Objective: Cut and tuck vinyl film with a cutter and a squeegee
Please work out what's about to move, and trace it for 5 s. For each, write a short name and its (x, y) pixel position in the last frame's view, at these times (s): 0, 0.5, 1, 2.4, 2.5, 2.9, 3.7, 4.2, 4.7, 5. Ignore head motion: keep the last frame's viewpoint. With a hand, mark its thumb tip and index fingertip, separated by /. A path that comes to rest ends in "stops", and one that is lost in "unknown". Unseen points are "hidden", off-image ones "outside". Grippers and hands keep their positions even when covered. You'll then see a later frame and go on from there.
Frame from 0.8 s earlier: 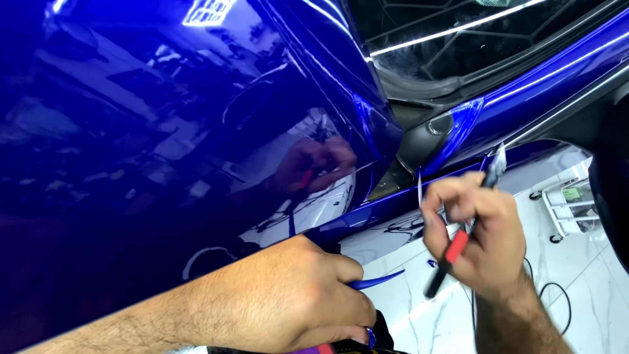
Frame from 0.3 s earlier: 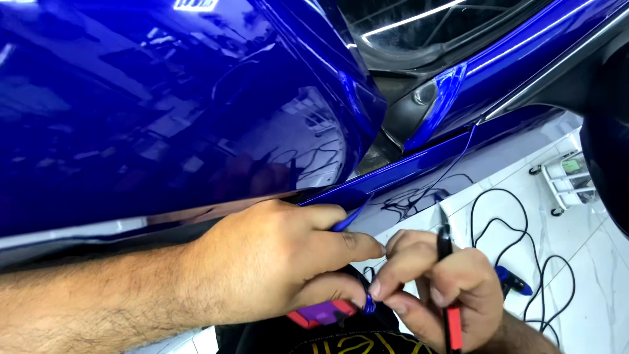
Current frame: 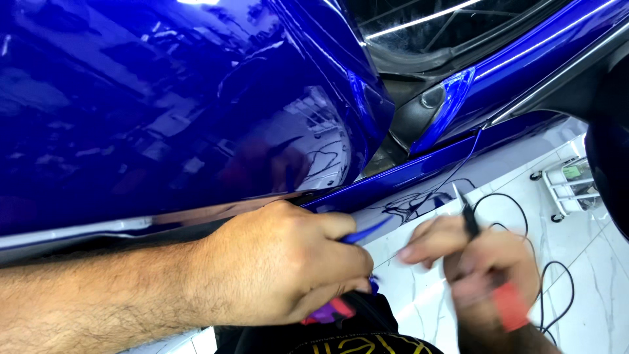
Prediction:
black and red cutter knife: (496, 275) (496, 197) (491, 196) (453, 168) (449, 163) (505, 198) (407, 294) (444, 201) (476, 185) (505, 121)
blue tucking stick squeegee: (356, 237) (348, 246) (346, 254) (360, 243) (359, 243) (359, 242) (340, 235) (305, 252) (292, 297) (354, 239)
crumpled wad of blue vinyl scraps: (374, 285) (370, 307) (378, 312) (380, 304) (377, 304) (368, 301) (368, 274) (349, 295) (360, 292) (366, 290)
small blue vinyl offcut: hidden (417, 147) (417, 147) (426, 138) (416, 135) (439, 169) (365, 263) hidden hidden hidden
left hand: (366, 287)/(360, 275) (372, 304)/(371, 294) (386, 312)/(345, 319) (386, 302)/(376, 295) (379, 301)/(373, 291) (369, 302)/(369, 290) (366, 278)/(371, 268) (330, 300)/(334, 306) (287, 301)/(289, 305) (371, 288)/(372, 293)
right hand: (468, 273)/(459, 272) (453, 171)/(467, 161) (437, 169)/(458, 166) (433, 128)/(435, 146) (435, 124)/(431, 140) (455, 178)/(488, 163) (379, 265)/(396, 292) (406, 213)/(422, 181) (422, 208)/(457, 169) (433, 127)/(488, 111)

